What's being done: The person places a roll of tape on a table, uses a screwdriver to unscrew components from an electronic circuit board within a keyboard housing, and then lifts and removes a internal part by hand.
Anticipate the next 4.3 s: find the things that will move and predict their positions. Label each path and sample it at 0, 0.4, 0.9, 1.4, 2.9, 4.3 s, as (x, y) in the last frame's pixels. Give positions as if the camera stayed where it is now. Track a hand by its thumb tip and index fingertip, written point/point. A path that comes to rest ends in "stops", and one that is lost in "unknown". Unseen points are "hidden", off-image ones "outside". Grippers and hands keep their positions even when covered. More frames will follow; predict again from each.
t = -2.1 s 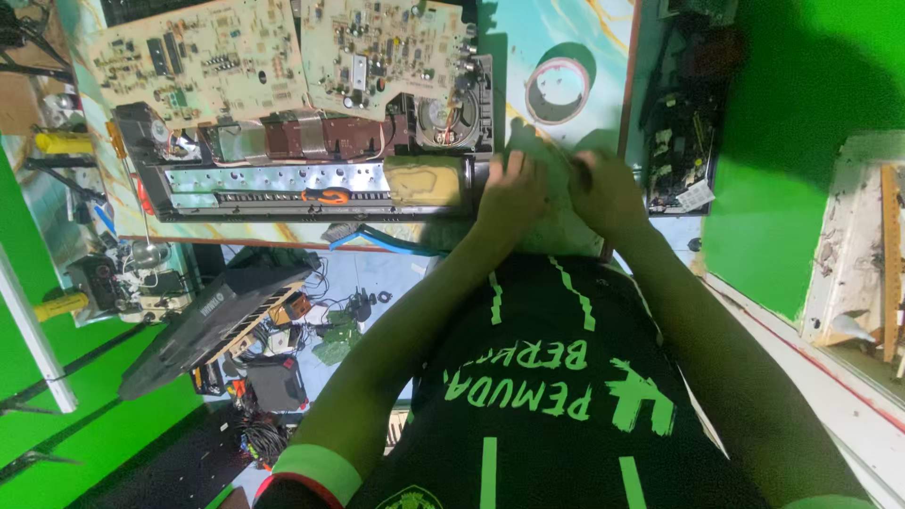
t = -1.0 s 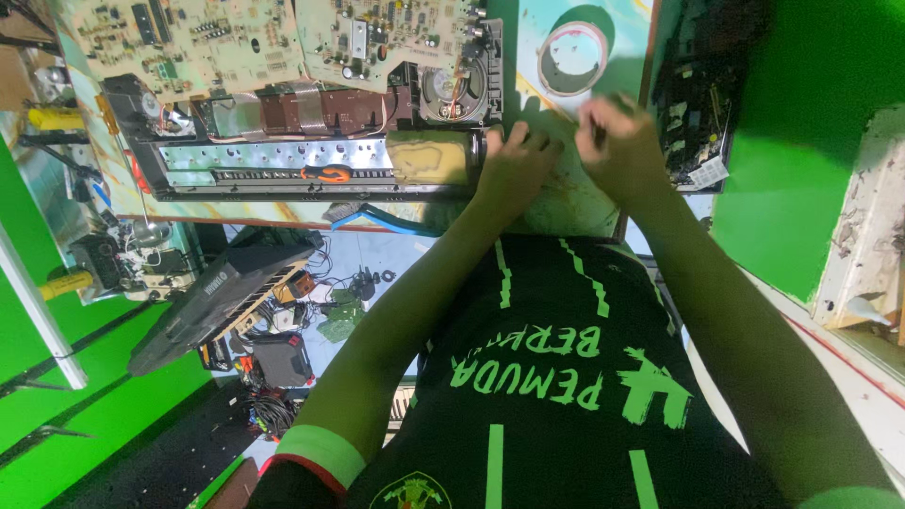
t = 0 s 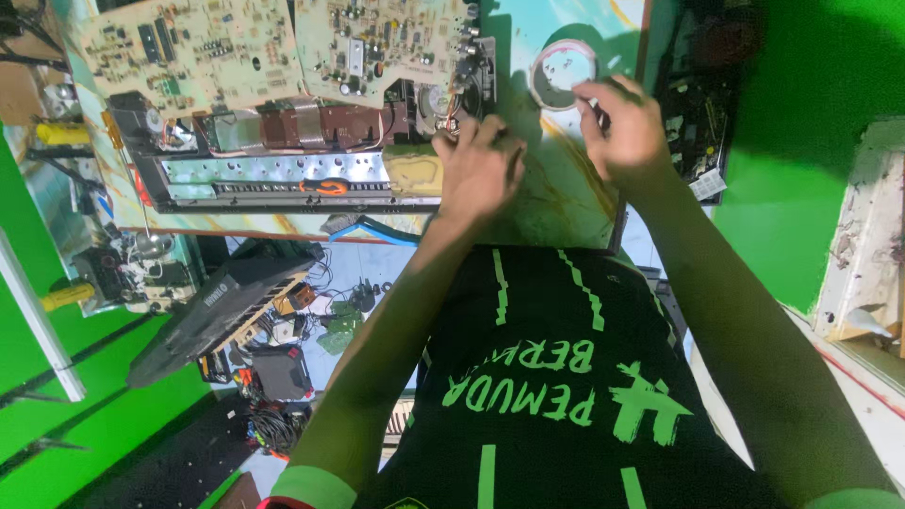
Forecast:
round tape-like ring container: (563, 75) (563, 75) (563, 75) (563, 75) (563, 75) (569, 98)
left hand: (517, 164)/(519, 146) (522, 195)/(530, 180) (541, 155)/(549, 142) (525, 170)/(513, 169) (499, 246)/(504, 199) (547, 215)/(529, 181)
right hand: (585, 113)/(579, 98) (555, 198)/(556, 189) (591, 103)/(588, 85) (561, 211)/(561, 197) (518, 214)/(525, 176) (563, 133)/(595, 58)

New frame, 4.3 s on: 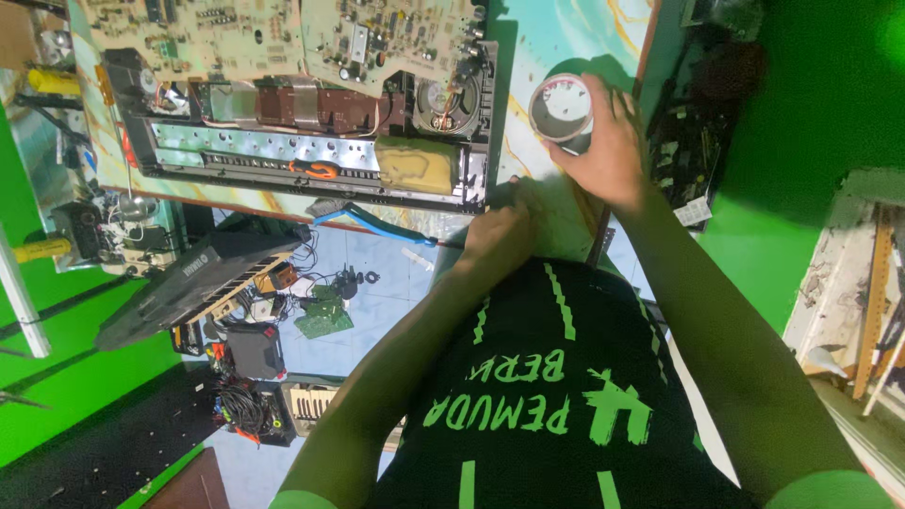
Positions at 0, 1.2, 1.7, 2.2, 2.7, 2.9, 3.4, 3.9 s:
left hand: (529, 222)/(515, 187) (514, 209)/(495, 226) (369, 264)/(371, 255) (206, 353)/(218, 348) (140, 355)/(152, 356) (101, 338)/(108, 330) (50, 252)/(55, 248) (43, 164)/(49, 155)
right hand: (551, 143)/(588, 73) (552, 156)/(554, 149) (464, 220)/(455, 204) (326, 293)/(332, 286) (216, 295)/(217, 289) (186, 264)/(192, 259) (104, 173)/(109, 163) (95, 139)/(100, 129)

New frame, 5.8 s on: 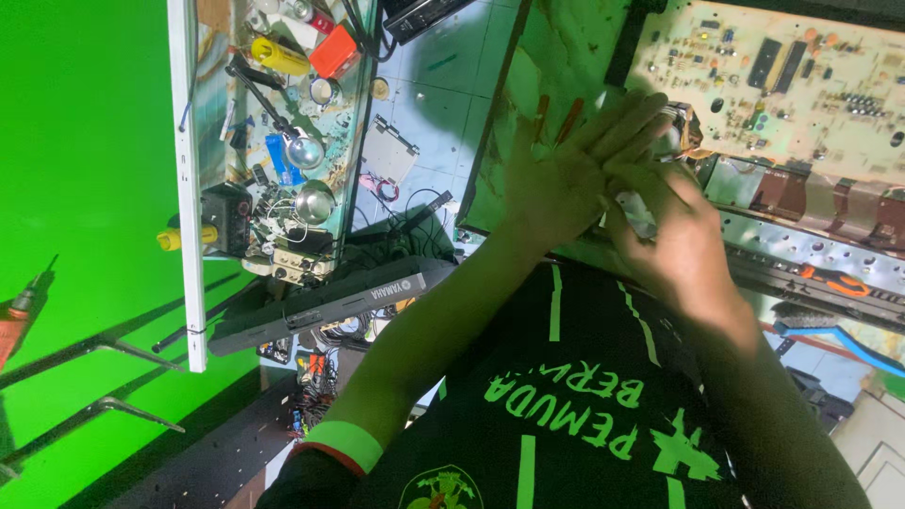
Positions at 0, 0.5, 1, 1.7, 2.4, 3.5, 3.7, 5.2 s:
left hand: (520, 106)/(632, 99) (588, 139)/(628, 143) (569, 176)/(586, 178) (599, 192)/(608, 195) (597, 177)/(610, 189) (626, 200)/(620, 214) (628, 205)/(618, 219) (604, 172)/(597, 170)
right hand: (614, 206)/(619, 173) (595, 225)/(601, 183) (641, 181)/(639, 173) (615, 208)/(613, 190) (621, 200)/(622, 182) (638, 222)/(638, 206) (634, 229)/(642, 208) (625, 219)/(627, 183)

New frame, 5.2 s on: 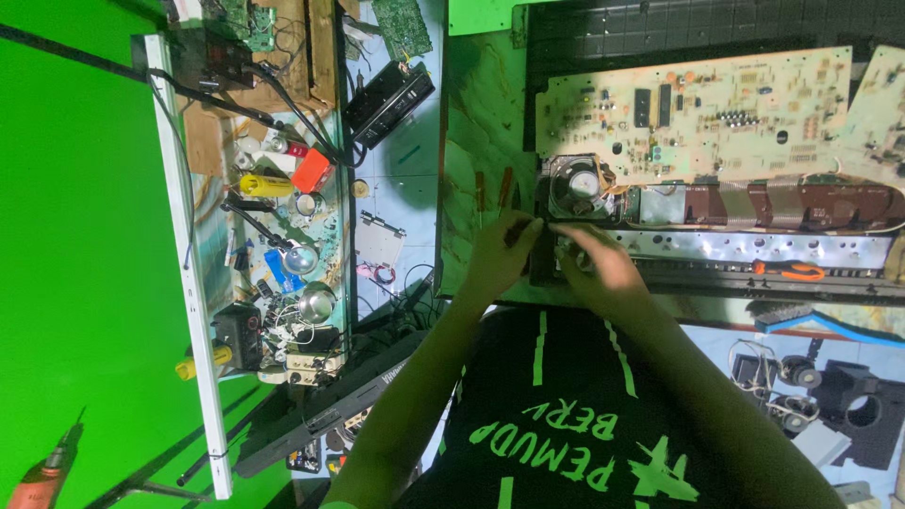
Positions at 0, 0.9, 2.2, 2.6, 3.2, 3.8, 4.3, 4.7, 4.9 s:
thin orange-handled screwdriver: (505, 194) (505, 194) (505, 194) (503, 185) (537, 224) (489, 206) stops
left hand: (536, 227)/(533, 225) (484, 162)/(488, 143) (507, 200)/(496, 182) (515, 175)/(499, 188) (522, 211)/(513, 209) (480, 224)/(473, 223) (525, 238)/(515, 243) (681, 280)/(694, 265) (743, 281)/(752, 262)
right hand: (564, 263)/(557, 232) (577, 246)/(573, 224) (590, 256)/(595, 251) (602, 266)/(602, 262) (528, 278)/(532, 279) (482, 254)/(488, 250) (571, 282)/(573, 272) (807, 304)/(815, 292) (822, 300)/(842, 281)

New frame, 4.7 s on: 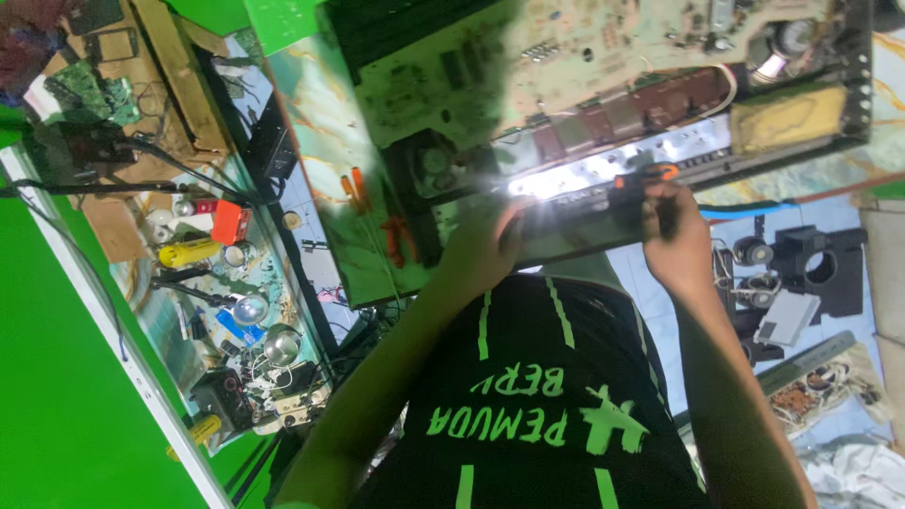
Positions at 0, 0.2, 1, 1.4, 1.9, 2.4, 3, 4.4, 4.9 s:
large orange and black screwdriver: (641, 177) (632, 180) (655, 194) (634, 210) (563, 239) (550, 248) (544, 250) (463, 159) (483, 166)
left hand: (519, 224)/(527, 205) (588, 202)/(589, 182) (586, 239)/(594, 207) (475, 242)/(487, 213) (459, 194)/(450, 170) (465, 190)/(451, 167) (465, 192)/(454, 168) (456, 185)/(448, 153) (477, 187)/(469, 170)
right hand: (646, 205)/(652, 191) (663, 196)/(673, 172) (629, 225)/(627, 217) (525, 218)/(518, 206) (503, 214)/(497, 209) (484, 204)/(485, 208) (482, 211)/(483, 216) (427, 173)/(423, 148) (451, 198)/(459, 163)

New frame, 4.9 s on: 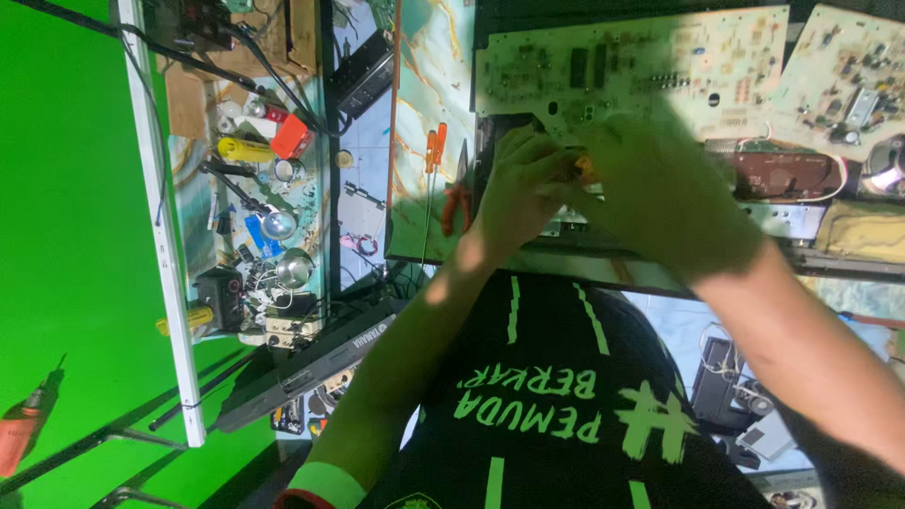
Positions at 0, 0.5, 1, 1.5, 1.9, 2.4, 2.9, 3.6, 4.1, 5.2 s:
large orange and black screwdriver: (583, 168) (572, 171) (562, 173) (573, 168) (578, 169) (563, 169) (581, 167) (569, 165) (573, 161) (612, 161)
left hand: (575, 184)/(577, 165) (568, 188)/(569, 161) (569, 187)/(570, 169) (574, 186)/(565, 156) (557, 185)/(571, 150) (563, 194)/(576, 157) (570, 188)/(581, 151) (573, 183)/(584, 151) (567, 180)/(578, 155) (543, 168)/(548, 126)
right hand: (560, 182)/(579, 153) (573, 190)/(564, 153) (550, 200)/(554, 148) (553, 187)/(568, 147) (560, 186)/(572, 141) (558, 197)/(563, 152) (555, 187)/(586, 136) (565, 171)/(573, 131) (566, 195)/(577, 148) (568, 181)/(565, 172)

